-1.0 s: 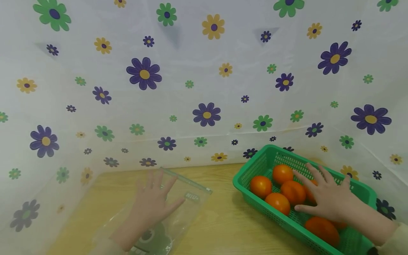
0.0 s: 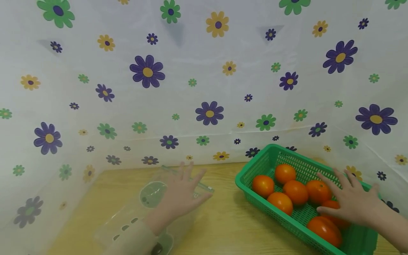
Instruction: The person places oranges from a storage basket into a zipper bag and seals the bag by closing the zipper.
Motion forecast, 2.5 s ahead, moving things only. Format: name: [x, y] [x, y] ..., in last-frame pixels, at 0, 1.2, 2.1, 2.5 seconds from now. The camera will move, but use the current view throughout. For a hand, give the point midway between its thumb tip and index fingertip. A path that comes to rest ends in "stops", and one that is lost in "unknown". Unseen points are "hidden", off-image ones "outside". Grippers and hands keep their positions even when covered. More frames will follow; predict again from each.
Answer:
left hand: [202, 177] [231, 187] unknown
right hand: [304, 185] [321, 193] [327, 192] [331, 193]

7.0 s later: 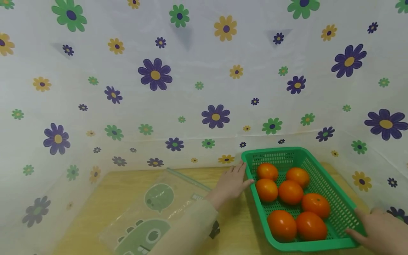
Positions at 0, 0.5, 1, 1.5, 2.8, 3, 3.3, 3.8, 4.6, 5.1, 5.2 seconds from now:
left hand: [241, 168] [240, 168] [240, 168] [239, 168] [222, 185] [218, 186] [213, 186] [204, 186] [189, 181] [181, 177] [180, 177]

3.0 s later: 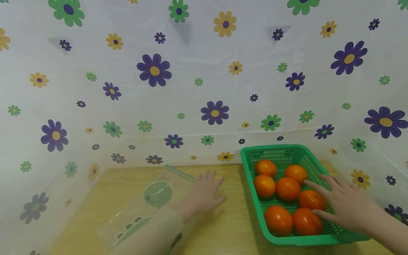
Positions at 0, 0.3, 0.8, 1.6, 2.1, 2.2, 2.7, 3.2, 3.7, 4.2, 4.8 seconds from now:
left hand: [218, 182] [212, 182] [204, 182] [189, 178] [181, 174] [180, 173] [175, 171] [173, 167] [169, 165] [169, 164] [167, 167]
right hand: [295, 193] [287, 190] [278, 187] [259, 178] [242, 174] [239, 173] [228, 169] [213, 168] [201, 166] [196, 163] [194, 168]

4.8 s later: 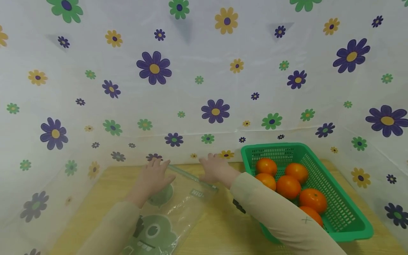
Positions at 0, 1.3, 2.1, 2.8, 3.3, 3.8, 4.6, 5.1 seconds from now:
clear zipper bag with green dinosaur print: [162, 212] [163, 212] [163, 211] [162, 211] [163, 211] [167, 211] [171, 208] [173, 206]
left hand: [168, 165] [174, 178] [178, 182] [181, 182] [182, 180] [185, 175] [189, 169] [191, 167]
right hand: [194, 166] [200, 183] [200, 185] [196, 187] [193, 184] [191, 181] [192, 170] [192, 167]

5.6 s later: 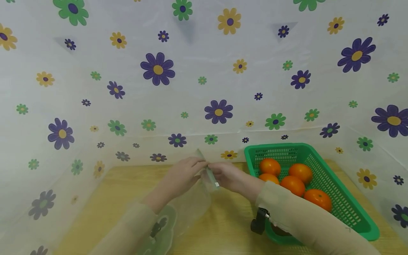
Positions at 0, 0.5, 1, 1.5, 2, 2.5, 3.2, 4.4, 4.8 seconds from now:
clear zipper bag with green dinosaur print: [180, 205] [183, 203] [186, 205] [186, 205] [187, 204] [188, 204] [191, 202] [194, 198] [192, 197]
left hand: [200, 167] [204, 166] [208, 168] [209, 165] [210, 165] [210, 167] [209, 167] [203, 164] [198, 162]
right hand: [200, 163] [205, 161] [208, 163] [209, 165] [209, 165] [209, 166] [211, 166] [217, 163] [220, 164]

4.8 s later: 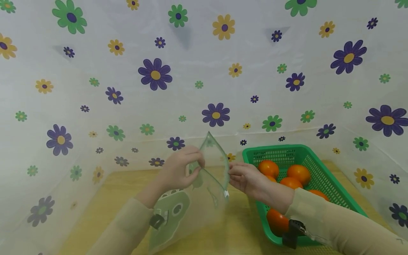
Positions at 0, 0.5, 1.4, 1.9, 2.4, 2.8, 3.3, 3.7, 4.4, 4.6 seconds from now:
right hand: [218, 166] [223, 167] [226, 168] stops

